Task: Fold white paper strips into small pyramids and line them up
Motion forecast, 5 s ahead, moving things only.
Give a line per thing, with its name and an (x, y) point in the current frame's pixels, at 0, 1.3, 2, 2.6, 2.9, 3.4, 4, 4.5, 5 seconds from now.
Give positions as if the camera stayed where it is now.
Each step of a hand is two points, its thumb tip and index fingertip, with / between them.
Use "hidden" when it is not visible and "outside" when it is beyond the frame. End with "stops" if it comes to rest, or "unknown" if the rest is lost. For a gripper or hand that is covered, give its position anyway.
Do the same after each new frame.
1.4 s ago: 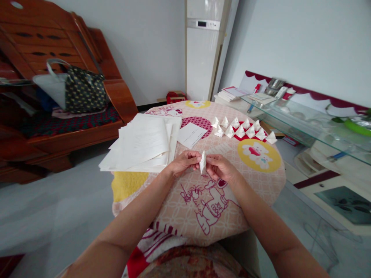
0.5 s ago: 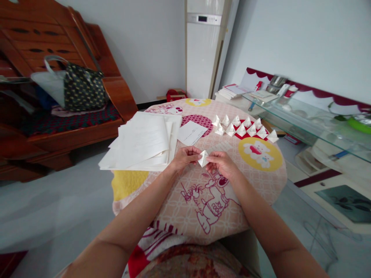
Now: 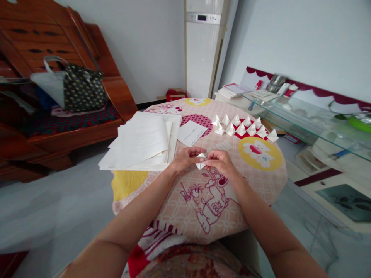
small folded white paper: (201, 161) (205, 155) (205, 155) (204, 155) (203, 158) (204, 163) (203, 161) (202, 162) (199, 159)
left hand: (207, 160)/(206, 152) (203, 153)/(200, 151) (203, 152)/(203, 149) (203, 155)/(201, 149) (203, 158)/(203, 152) (204, 162)/(205, 157) (202, 158)/(202, 153) (206, 156)/(200, 161) (201, 153)/(195, 158)
right hand: (204, 162)/(208, 162) (210, 150)/(207, 159) (207, 155)/(209, 158) (205, 158)/(204, 150) (206, 158)/(207, 156) (206, 159)/(208, 160) (203, 157)/(205, 163) (202, 158)/(205, 164) (201, 160)/(203, 167)

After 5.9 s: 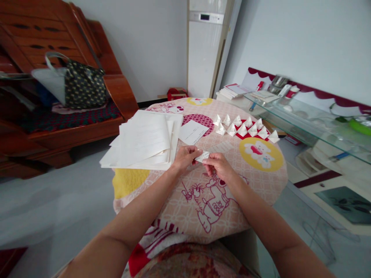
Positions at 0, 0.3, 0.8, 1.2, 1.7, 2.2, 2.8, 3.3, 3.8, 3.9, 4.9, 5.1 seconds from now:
small folded white paper: (203, 157) (205, 153) (206, 153) (202, 157) (203, 157) (208, 157) (205, 164) stops
left hand: (205, 150)/(199, 157) (208, 158)/(202, 162) (207, 150)/(203, 160) (203, 149)/(199, 158) (202, 149)/(198, 160) (206, 155)/(201, 165) (199, 163)/(204, 165) (199, 166)/(204, 165) (201, 162)/(202, 164) (201, 161)/(202, 163) (201, 159)/(200, 160) (200, 159)/(200, 160)
right hand: (203, 161)/(207, 166) (205, 159)/(209, 164) (204, 158)/(208, 165) (202, 162)/(205, 167) (204, 161)/(208, 166) (212, 154)/(216, 160) (206, 158)/(207, 161) (205, 169)/(207, 170) (208, 164)/(209, 169) (208, 163)/(209, 168) (208, 162)/(212, 167) (208, 162)/(211, 166)

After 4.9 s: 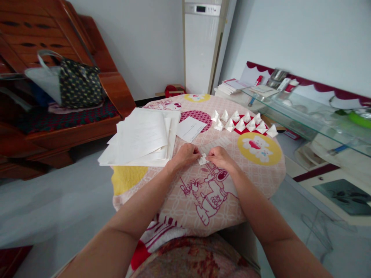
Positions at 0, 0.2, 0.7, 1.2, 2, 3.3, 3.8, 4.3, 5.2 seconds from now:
left hand: (199, 155)/(199, 157) (199, 155)/(198, 157) (199, 155)/(198, 156) (200, 156)/(201, 156) (204, 153)/(202, 159) (203, 154)/(202, 157) (200, 154)/(203, 155) (196, 163)/(201, 162) (198, 158)/(196, 161)

